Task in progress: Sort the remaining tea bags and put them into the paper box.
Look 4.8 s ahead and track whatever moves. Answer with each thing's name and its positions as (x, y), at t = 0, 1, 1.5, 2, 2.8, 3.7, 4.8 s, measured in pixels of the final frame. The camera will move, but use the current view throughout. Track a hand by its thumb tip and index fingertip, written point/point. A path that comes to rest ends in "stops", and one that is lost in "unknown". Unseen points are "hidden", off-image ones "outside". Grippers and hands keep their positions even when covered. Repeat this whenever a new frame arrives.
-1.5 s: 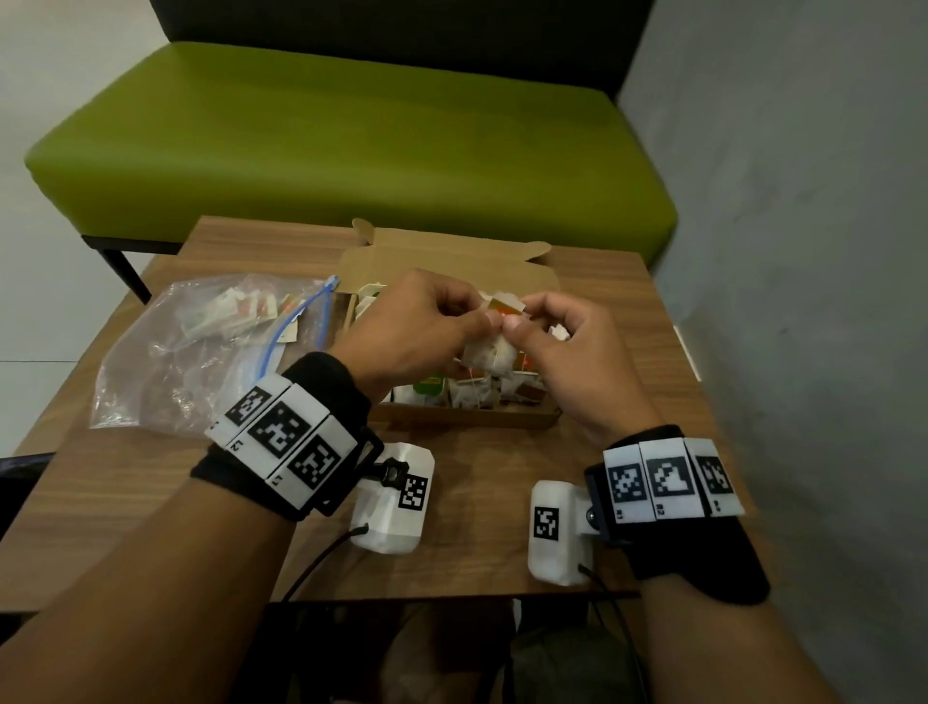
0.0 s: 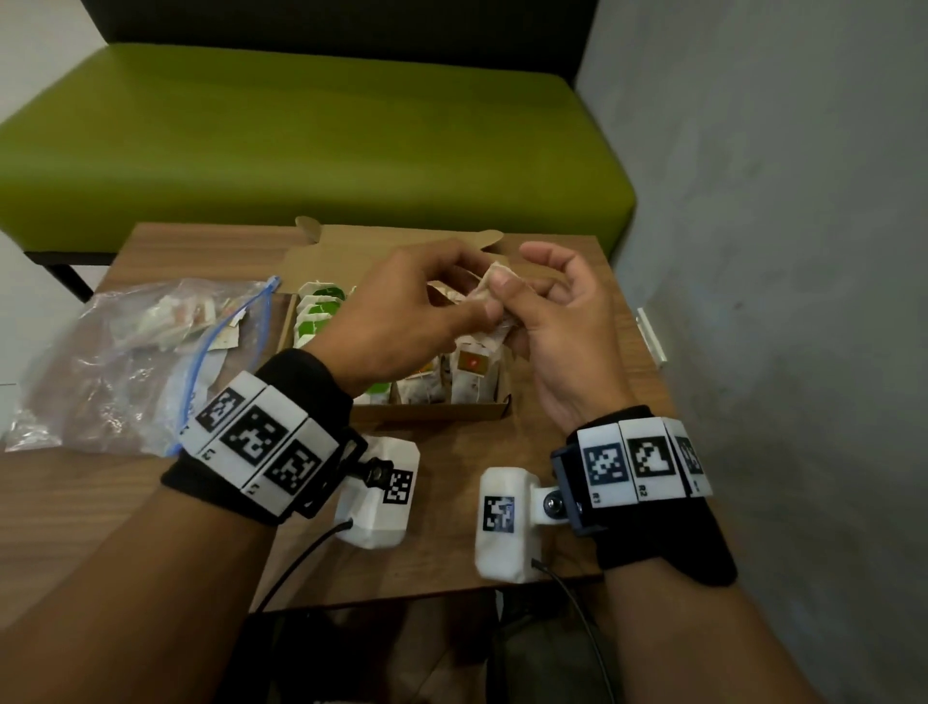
tea bag with orange tag: (490, 302) (443, 258) (441, 275) (445, 273) (443, 232) (381, 224) (416, 306)
left hand: (506, 299)/(504, 278) (417, 226)/(416, 236) (427, 249)/(418, 254) (448, 251)/(430, 265) (418, 210)/(429, 207) (357, 189)/(368, 207) (430, 262)/(429, 290)
right hand: (489, 273)/(520, 247) (442, 287)/(442, 300) (446, 283)/(446, 252) (450, 280)/(438, 266) (396, 294)/(420, 270) (409, 289)/(400, 338) (442, 275)/(441, 259)

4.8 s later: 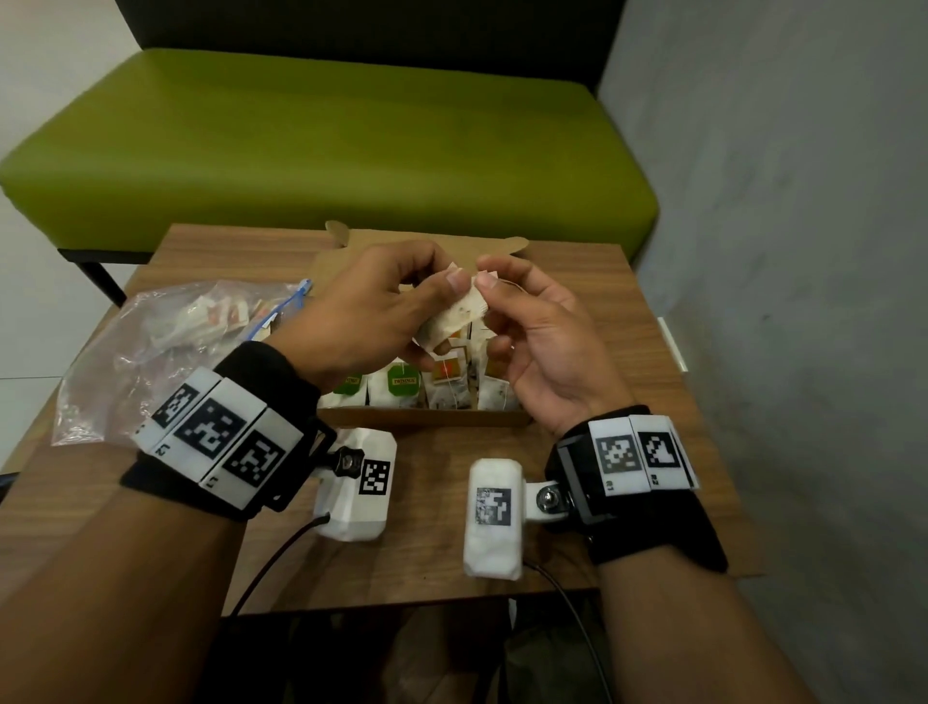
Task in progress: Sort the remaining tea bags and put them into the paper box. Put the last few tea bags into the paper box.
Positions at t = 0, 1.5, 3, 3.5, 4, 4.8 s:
tea bag with orange tag: (452, 312) (441, 251) (420, 350) (438, 374) (457, 386) (448, 389)
left hand: (470, 270)/(466, 297) (454, 257)/(451, 261) (427, 343)/(419, 333) (443, 370)/(436, 356) (449, 381)/(439, 369) (123, 373)/(145, 320)
right hand: (479, 283)/(479, 267) (476, 281)/(475, 288) (434, 380)/(439, 393) (449, 375)/(451, 381) (484, 337)/(483, 346) (235, 393)/(236, 412)

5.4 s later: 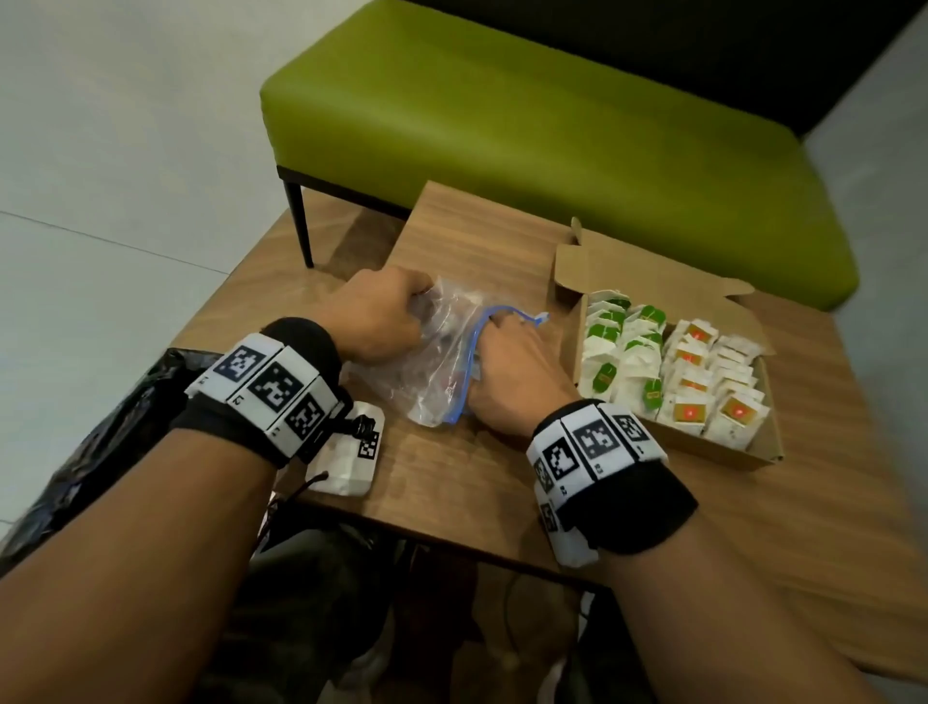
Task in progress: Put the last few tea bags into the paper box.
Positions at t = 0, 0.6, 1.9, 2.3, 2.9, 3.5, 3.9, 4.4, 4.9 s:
clear zip bag with blue seal: (432, 353) (431, 356) (441, 324) (505, 316) stops
bunch of tea bags: (461, 319) (464, 333) (564, 292) (657, 306) (764, 370) (788, 426) (771, 440) (776, 404) (779, 412)
tea bag with orange tag: hidden hidden hidden hidden (777, 349) (785, 318) (766, 346) (744, 333) (772, 340)
left hand: (423, 318)/(439, 301) (409, 302)/(423, 294) (387, 287)/(388, 261) (514, 215)/(464, 187) (769, 343)/(746, 344) (774, 295)/(768, 295) (754, 321)/(788, 324) (767, 317)/(764, 315) (789, 320)/(780, 322)
right hand: (457, 378)/(462, 343) (473, 356)/(467, 348) (534, 301)/(534, 291) (649, 282)/(663, 242) (815, 319)/(805, 327) (812, 349)/(828, 373) (776, 334)/(776, 359) (779, 336)/(764, 332) (779, 336)/(780, 336)

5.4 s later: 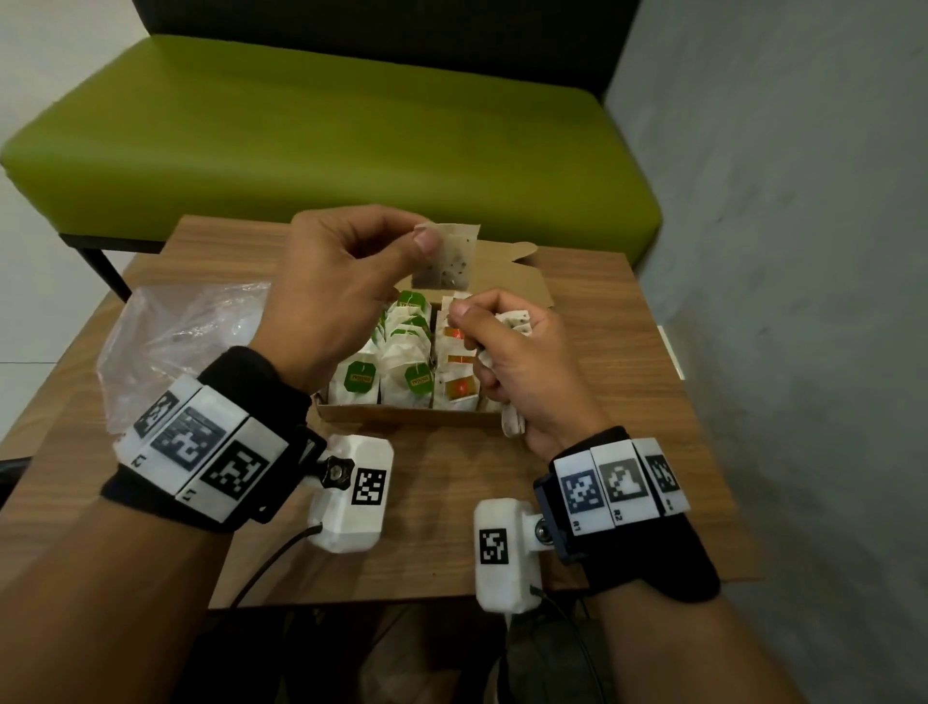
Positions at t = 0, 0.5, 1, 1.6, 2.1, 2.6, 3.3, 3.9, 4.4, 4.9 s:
bunch of tea bags: (512, 363) (514, 360) (504, 361) (513, 368) (524, 361) (529, 369) (519, 358) (519, 355) (530, 385) (572, 334)
tea bag with orange tag: (447, 257) (456, 266) (443, 242) (439, 307) (446, 283) (438, 293) (432, 283) (430, 278) (453, 306) (498, 353)
left hand: (435, 229)/(442, 225) (444, 239)/(447, 259) (422, 215)/(427, 235) (448, 261)/(452, 285) (460, 313)/(472, 282) (462, 285)/(467, 298) (443, 267)/(454, 286) (459, 273)/(446, 266) (512, 318)/(477, 301) (509, 321)/(504, 319)
right hand: (453, 306)/(460, 325) (460, 309)/(456, 272) (440, 322)/(431, 335) (454, 292)/(452, 301) (474, 287)/(479, 274) (473, 290)/(481, 292) (467, 287)/(462, 277) (465, 292)/(457, 301) (484, 293)/(487, 316) (509, 313)/(513, 326)

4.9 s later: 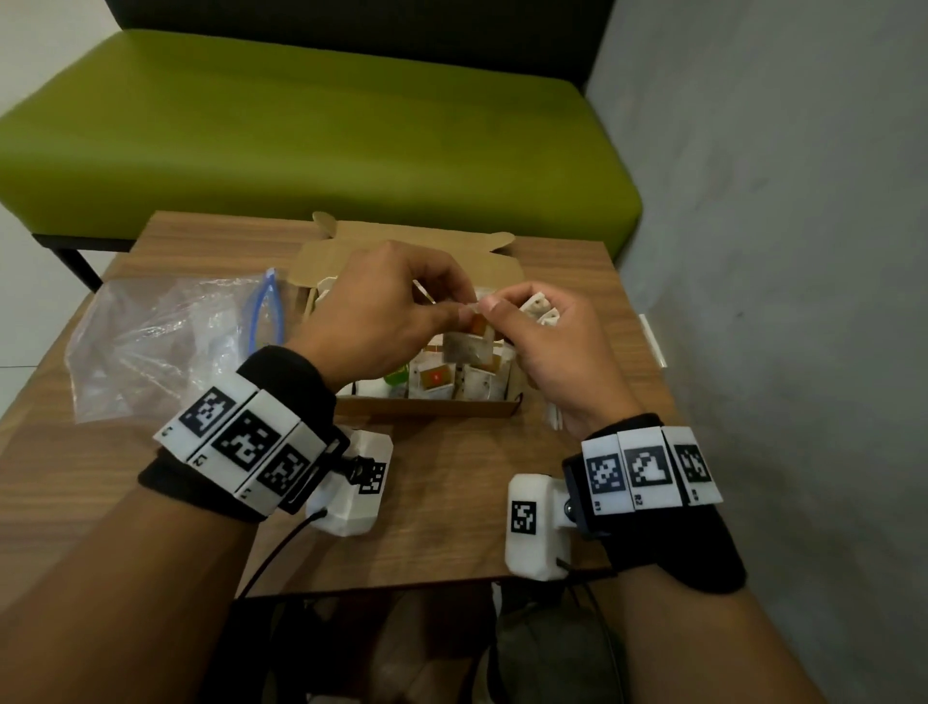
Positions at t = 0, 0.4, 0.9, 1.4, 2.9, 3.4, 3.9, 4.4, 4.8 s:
bunch of tea bags: (541, 319) (553, 331) (554, 342) (546, 364) (518, 367) (501, 367) (499, 395) (498, 396) (506, 345)
tea bag with orange tag: (468, 340) (478, 341) (485, 376) (493, 377) (474, 372) stops
tea bag with orange tag: hidden hidden hidden hidden (452, 291) (451, 281) (449, 259) (431, 264) (429, 301)
left hand: (478, 307)/(473, 306) (482, 312)/(474, 306) (481, 372)/(488, 351) (498, 379)/(482, 347) (451, 281)/(453, 295) (438, 252)/(444, 257) (433, 223)/(439, 244) (420, 219)/(430, 242) (436, 263)/(434, 290)
right hand: (478, 300)/(482, 313) (497, 323)/(496, 327) (510, 336)/(499, 340) (564, 272)/(512, 321) (462, 296)/(463, 305) (439, 311)/(429, 304) (440, 307)/(434, 341) (432, 304)/(434, 332) (444, 314)/(438, 290)

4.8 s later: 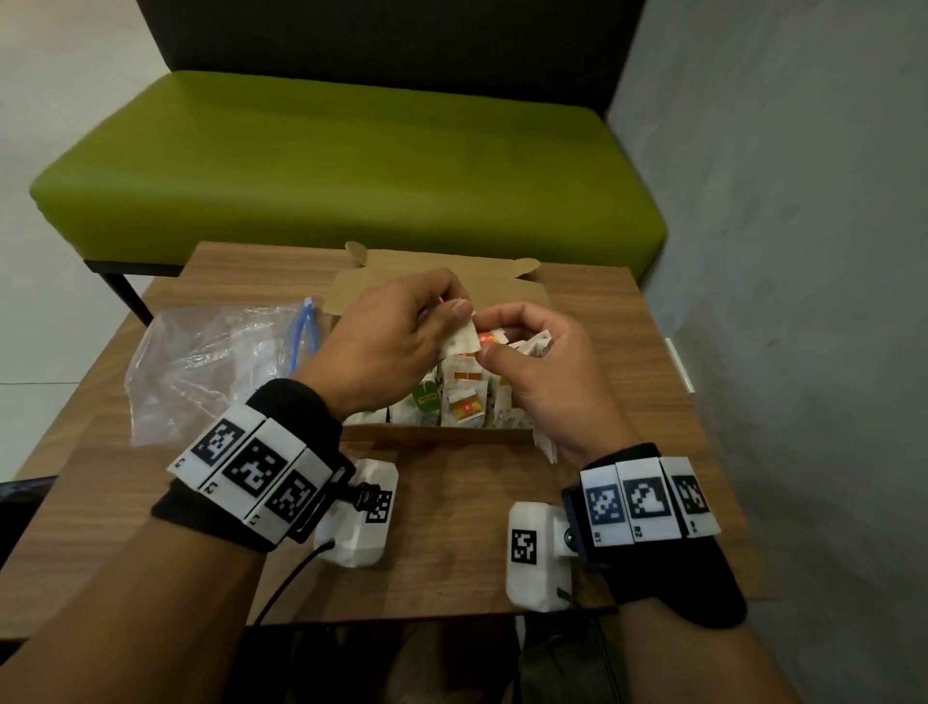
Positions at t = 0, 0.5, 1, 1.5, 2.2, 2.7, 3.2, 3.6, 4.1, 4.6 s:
bunch of tea bags: (538, 377) (536, 341) (531, 339) (527, 383) (532, 392) (533, 381) (538, 388) (545, 365) (538, 374) (541, 372)
tea bag with orange tag: (463, 334) (463, 340) (464, 326) (465, 336) (462, 338) (463, 341) (470, 335) (463, 385) (468, 398) (479, 395)
left hand: (470, 297)/(468, 324) (473, 311)/(457, 318) (457, 291)/(448, 295) (466, 302)/(479, 306) (466, 296)/(472, 304) (461, 287)/(472, 311) (472, 307)/(471, 300) (470, 360)/(465, 354) (475, 409)/(472, 385) (482, 410)/(469, 376)
right hand: (477, 345)/(471, 323) (483, 313)/(486, 308) (480, 322)/(483, 308) (479, 314)/(473, 310) (476, 314)/(478, 309) (475, 312)/(485, 307) (474, 322)/(477, 343) (487, 336)/(492, 354) (484, 367)/(488, 364) (488, 360)/(489, 365)

